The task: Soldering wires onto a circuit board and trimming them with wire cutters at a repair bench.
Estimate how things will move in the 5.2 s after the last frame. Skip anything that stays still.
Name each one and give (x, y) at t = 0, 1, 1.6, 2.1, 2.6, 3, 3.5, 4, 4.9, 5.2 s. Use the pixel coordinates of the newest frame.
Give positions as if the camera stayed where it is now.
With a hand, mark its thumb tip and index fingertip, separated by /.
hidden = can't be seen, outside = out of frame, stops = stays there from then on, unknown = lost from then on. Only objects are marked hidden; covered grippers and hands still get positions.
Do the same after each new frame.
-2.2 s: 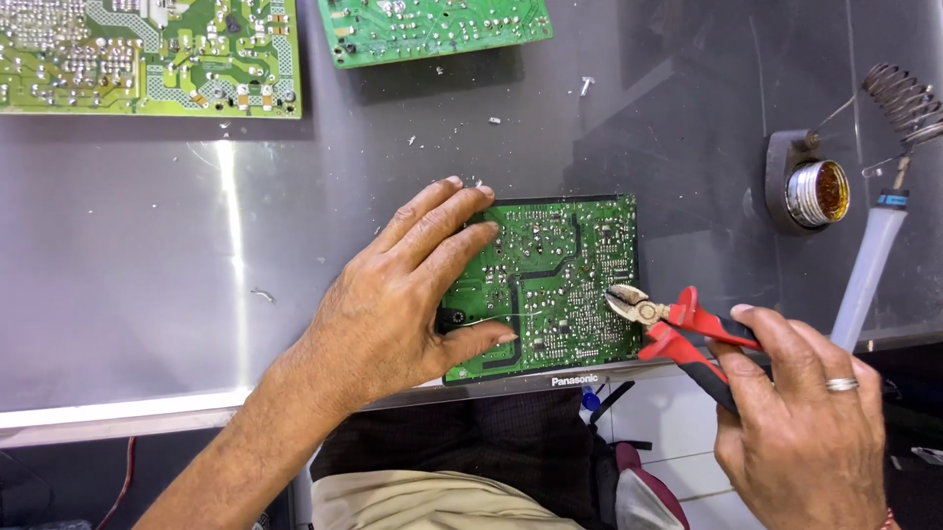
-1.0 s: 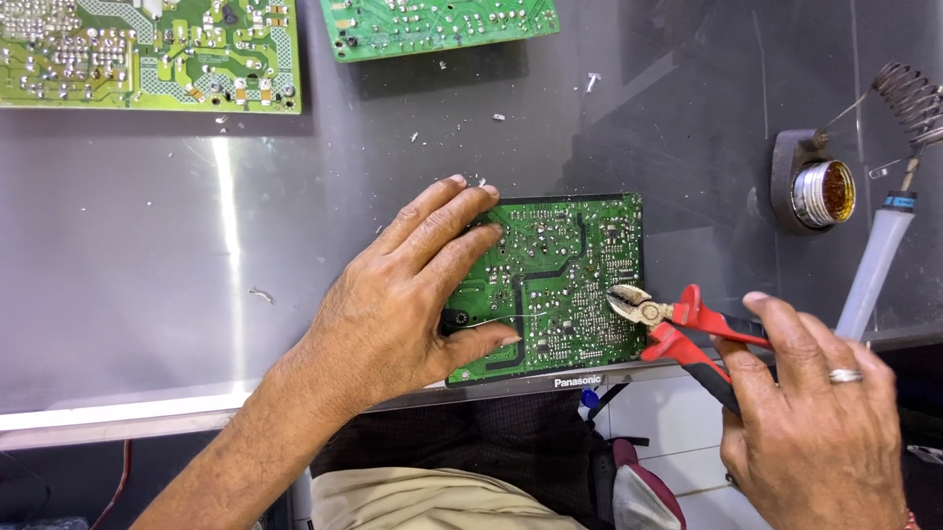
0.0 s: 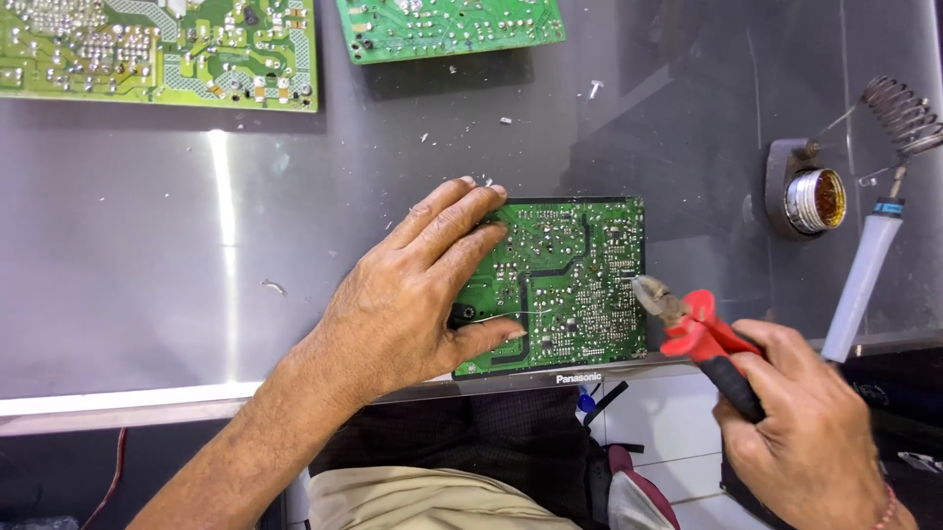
red-handled wire cutters: (700, 333) (686, 321) (682, 307) (678, 302) (719, 184) (710, 145) (696, 139) (692, 134) (718, 143) (718, 143)
left hand: (524, 328)/(501, 231) (523, 328)/(499, 231) (522, 329)/(500, 228) (523, 328)/(500, 227) (524, 326)/(501, 228) (526, 329)/(505, 238) (243, 253)/(226, 217) (268, 288)/(270, 282) (577, 337)/(546, 360) (596, 349)/(570, 363)
right hand: (738, 403)/(714, 356) (758, 389)/(743, 357) (757, 368)/(738, 345) (753, 361)/(733, 335) (691, 236)/(717, 246) (677, 192)/(710, 198) (668, 188)/(706, 178) (671, 179)/(707, 165) (699, 273)/(715, 242) (613, 368)/(619, 359)

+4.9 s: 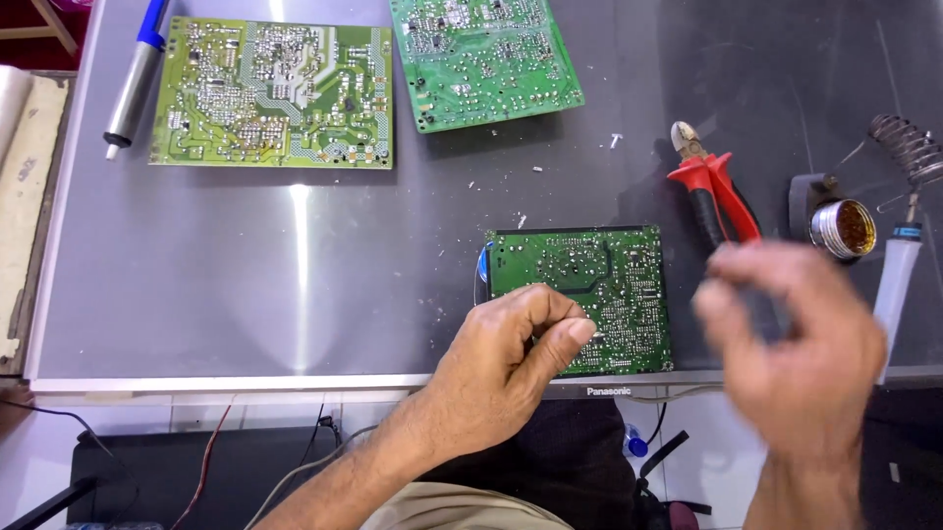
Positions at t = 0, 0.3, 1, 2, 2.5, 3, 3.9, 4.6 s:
red-handled wire cutters: (704, 180) (704, 180) (704, 180) (704, 180) (704, 180) (704, 180) (746, 214) (708, 301)
short thin wire piece: (598, 334) (612, 341) (619, 350) (619, 359) (535, 282) (557, 238) (597, 161) (670, 222)
left hand: (582, 326)/(561, 348) (600, 338)/(583, 355) (608, 354)/(601, 375) (607, 365)/(600, 378) (516, 283)/(521, 286) (658, 482)/(632, 459) (584, 161)/(586, 178) (658, 217)/(667, 238)
right hand: (700, 286)/(711, 260) (616, 356)/(621, 349) (619, 374)/(630, 358) (632, 371)/(631, 362) (876, 326)/(894, 313) (822, 325)/(830, 316) (724, 272)/(697, 255) (676, 360)/(673, 343)

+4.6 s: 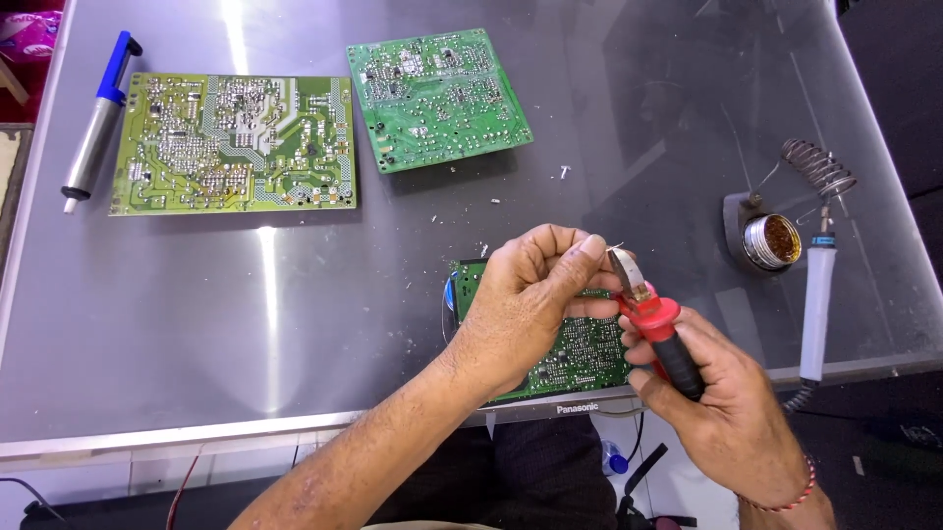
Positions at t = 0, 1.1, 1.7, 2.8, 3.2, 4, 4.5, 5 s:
red-handled wire cutters: (651, 317) (630, 326) (749, 305) (629, 340) (624, 338) (642, 347) (635, 356) (708, 330)
short thin wire piece: (610, 247) (592, 271) (577, 289) (589, 292) (589, 294) (589, 299) (594, 305) (596, 313)
left hand: (599, 243)/(610, 261) (586, 280)/(591, 276) (559, 301)/(572, 311) (568, 298)/(578, 315) (573, 302)/(568, 310) (582, 310)/(579, 318) (577, 316)/(582, 331) (578, 328)/(587, 331)
right hand: (632, 373)/(628, 358) (624, 379)/(615, 365) (708, 364)/(693, 326) (625, 386)/(614, 366) (641, 390)/(613, 363) (632, 398)/(624, 370) (634, 390)/(623, 370) (676, 386)/(675, 362)

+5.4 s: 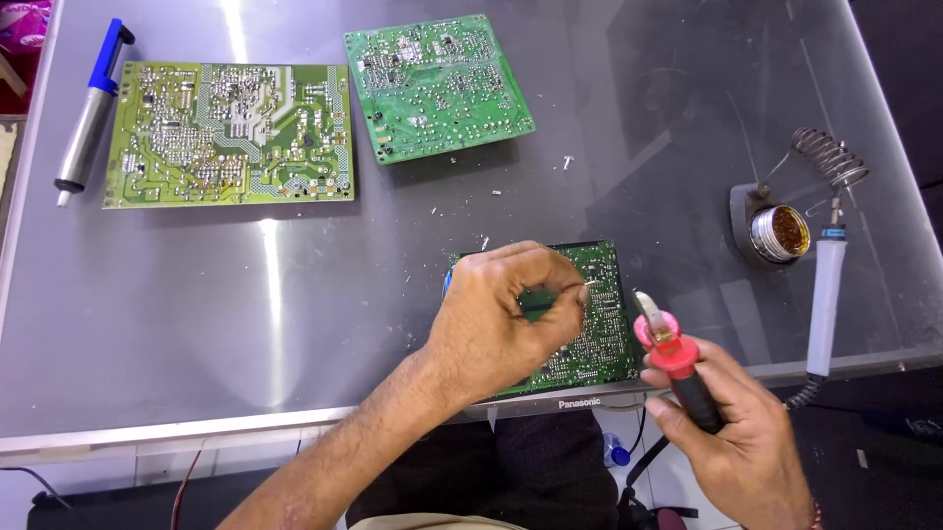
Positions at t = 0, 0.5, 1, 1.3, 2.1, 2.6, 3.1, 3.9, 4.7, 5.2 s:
red-handled wire cutters: (669, 349) (681, 237) (666, 220) stops
dark green circuit board with black border: (563, 339) (563, 339) (563, 339) (563, 339) (563, 339) (547, 324) (545, 321) (529, 298) stops
short thin wire piece: (589, 284) (550, 235) (562, 248) (589, 246) (587, 253) (590, 299) (581, 296) (561, 270) stops
left hand: (577, 293)/(578, 303) (545, 242)/(540, 243) (553, 253)/(549, 256) (578, 252)/(580, 253) (576, 261)/(586, 267) (554, 261)/(544, 238) (551, 258)/(533, 251) (536, 240)/(514, 233) (539, 241)/(519, 230) (539, 242)/(522, 227)
right hand: (649, 401)/(643, 360) (663, 280)/(685, 277) (656, 261)/(675, 244) (653, 262)/(675, 241) (596, 262)/(595, 238) (594, 300)/(604, 303) (587, 294)/(596, 285) (574, 262)/(574, 245) (575, 265)/(563, 246) (576, 268)/(564, 238)

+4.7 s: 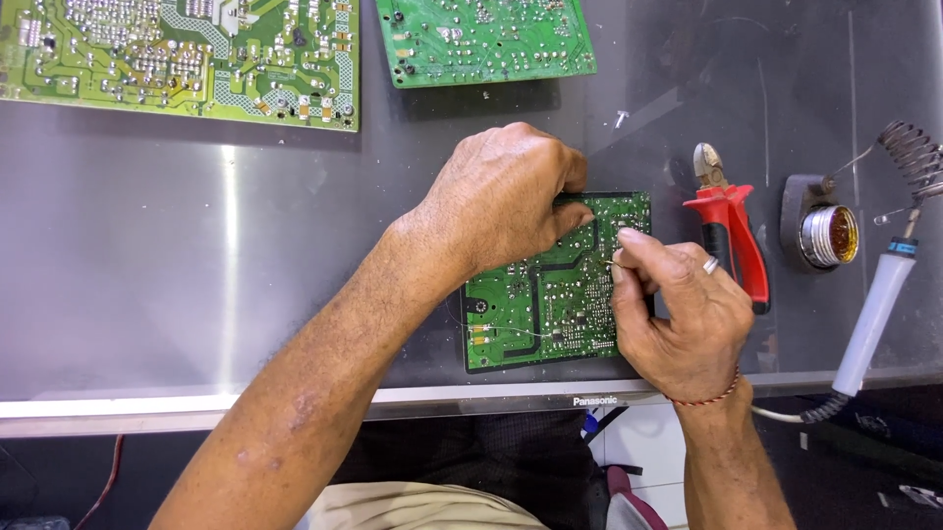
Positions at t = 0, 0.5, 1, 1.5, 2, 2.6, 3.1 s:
short thin wire piece: (609, 262) (607, 264) (603, 261) (608, 263) (608, 262) (653, 268) (683, 269)
left hand: (580, 217)/(558, 200) (581, 218)/(562, 197) (579, 219)/(559, 201) (581, 219)/(562, 199) (580, 219)/(558, 201) (614, 215)/(612, 192) (675, 286)/(692, 268)
right hand: (628, 255)/(625, 233) (626, 258)/(627, 224) (620, 257)/(626, 200) (619, 255)/(616, 262) (620, 249)/(620, 259) (668, 264)/(669, 267) (692, 264)/(693, 262)

